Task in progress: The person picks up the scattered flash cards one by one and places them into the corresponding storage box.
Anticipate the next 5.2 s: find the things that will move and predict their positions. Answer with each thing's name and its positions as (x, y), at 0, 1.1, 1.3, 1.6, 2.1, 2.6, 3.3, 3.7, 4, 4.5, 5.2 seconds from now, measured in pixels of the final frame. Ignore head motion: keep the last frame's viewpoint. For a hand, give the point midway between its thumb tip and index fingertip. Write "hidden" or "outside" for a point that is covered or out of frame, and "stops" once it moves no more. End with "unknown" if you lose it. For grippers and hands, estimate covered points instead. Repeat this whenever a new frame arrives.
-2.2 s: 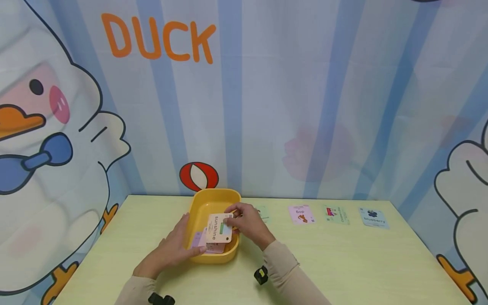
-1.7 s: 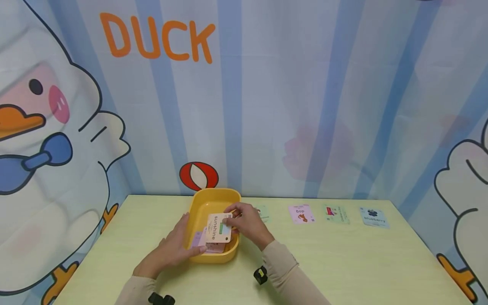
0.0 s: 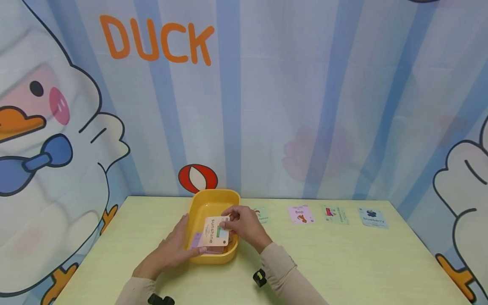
right hand: (222, 216) (224, 215) (227, 214) (229, 212) (229, 213) (232, 213) (243, 213) (247, 212) (253, 211) (260, 211) (269, 212)

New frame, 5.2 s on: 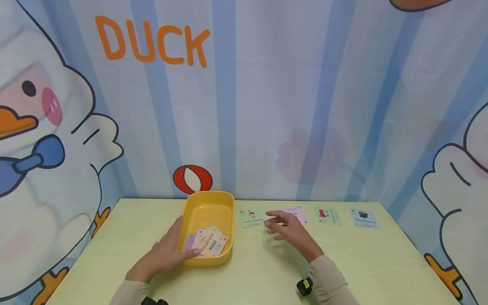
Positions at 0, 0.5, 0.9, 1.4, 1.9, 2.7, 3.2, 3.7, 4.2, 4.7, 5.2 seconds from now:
right hand: (263, 213) (270, 214) (275, 214) (283, 215) (289, 215) (298, 215) (305, 216) (315, 215) (324, 214) (332, 214) (339, 213)

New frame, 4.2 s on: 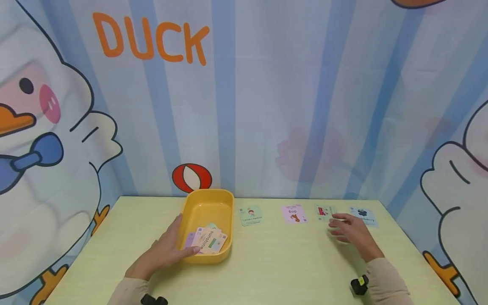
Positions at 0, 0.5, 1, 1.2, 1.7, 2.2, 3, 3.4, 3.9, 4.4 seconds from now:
right hand: (323, 213) (331, 212) (338, 211) (341, 211) (345, 210) (349, 209) (351, 207) (353, 206) (357, 203) (357, 203)

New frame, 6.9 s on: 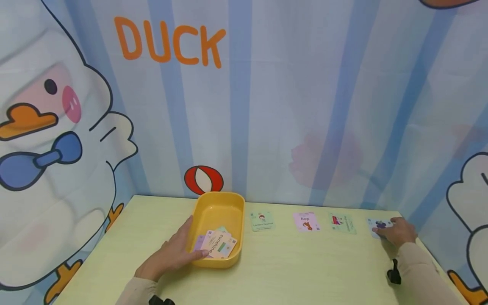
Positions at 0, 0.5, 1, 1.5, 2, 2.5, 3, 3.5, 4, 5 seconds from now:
light blue blueberry flash card: (381, 227) (382, 229) (382, 230) (383, 231) (383, 235) (384, 236) (381, 236) (376, 233) (367, 227) (347, 220)
right hand: (373, 219) (373, 220) (374, 220) (378, 222) (378, 223) (377, 223) (375, 224) (370, 220) (362, 214) (343, 208)

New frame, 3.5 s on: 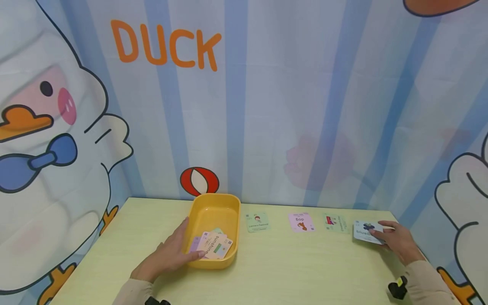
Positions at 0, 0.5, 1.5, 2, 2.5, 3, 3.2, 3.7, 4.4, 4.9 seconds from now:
light blue blueberry flash card: (369, 232) (360, 226) (341, 220) (331, 219) (321, 218) (310, 217) (306, 218) (296, 217) (284, 216) (279, 216)
right hand: (363, 220) (356, 214) (336, 208) (328, 208) (319, 206) (310, 205) (307, 205) (297, 205) (286, 204) (281, 204)

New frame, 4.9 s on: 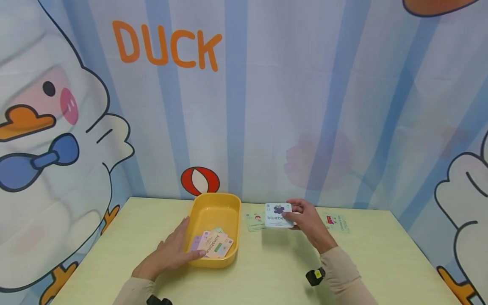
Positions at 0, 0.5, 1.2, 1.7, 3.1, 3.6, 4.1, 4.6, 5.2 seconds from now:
light blue blueberry flash card: (279, 215) (274, 215) (266, 217) (260, 218) (244, 223) (240, 225) (236, 226) (233, 226) (229, 226)
right hand: (281, 203) (277, 203) (269, 205) (263, 206) (249, 210) (245, 211) (242, 212) (240, 213) (235, 212)

